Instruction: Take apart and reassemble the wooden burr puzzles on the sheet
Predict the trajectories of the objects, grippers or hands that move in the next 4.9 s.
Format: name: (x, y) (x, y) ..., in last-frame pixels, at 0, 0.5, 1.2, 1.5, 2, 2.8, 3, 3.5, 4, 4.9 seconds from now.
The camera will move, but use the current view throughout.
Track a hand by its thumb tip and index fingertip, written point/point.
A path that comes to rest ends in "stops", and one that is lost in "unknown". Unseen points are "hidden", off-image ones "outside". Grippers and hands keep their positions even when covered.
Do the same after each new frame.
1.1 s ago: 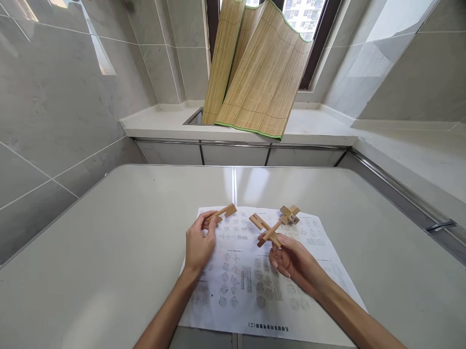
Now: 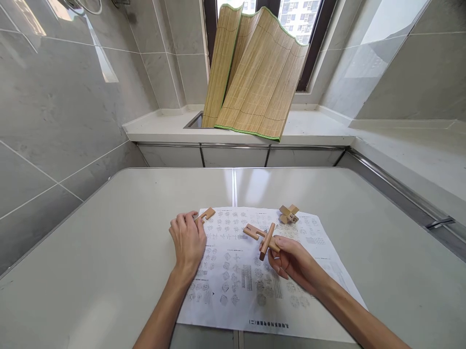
flat notched wooden puzzle piece: (261, 238) (259, 245) (256, 242) (257, 241) (258, 241) (251, 232) (244, 226) (250, 239) (251, 246) hidden
flat slotted wooden puzzle piece: (267, 241) (263, 247) (272, 246) (272, 246) (273, 246) (287, 242) (278, 242) (268, 250) (266, 251) (238, 237)
left hand: (199, 219)/(200, 217) (250, 235)/(254, 239) (249, 234)/(252, 237) (248, 234)/(251, 236) (249, 233)/(251, 235) (242, 230)/(243, 232) (237, 227)/(236, 230) (246, 243)/(245, 244) (250, 255)/(251, 248) (239, 241)/(242, 226)
right hand: (275, 239)/(274, 257) (275, 245)/(265, 244) (273, 243)/(267, 238) (274, 244)/(266, 239) (274, 241)/(269, 239) (282, 235)/(279, 229) (276, 235)/(272, 226) (272, 245)/(268, 235) (270, 245)/(266, 237) (263, 250)/(255, 242)

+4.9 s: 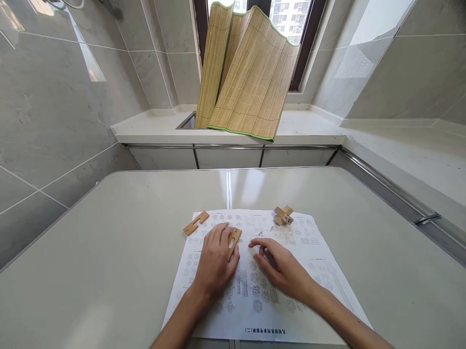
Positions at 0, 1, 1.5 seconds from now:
flat slotted wooden puzzle piece: (233, 242) (209, 228) (206, 229)
left hand: (235, 246)/(237, 230) (213, 229)/(201, 212) (235, 243)/(236, 231)
right hand: (259, 255)/(250, 246) (274, 233)/(273, 230) (281, 223)/(283, 216)

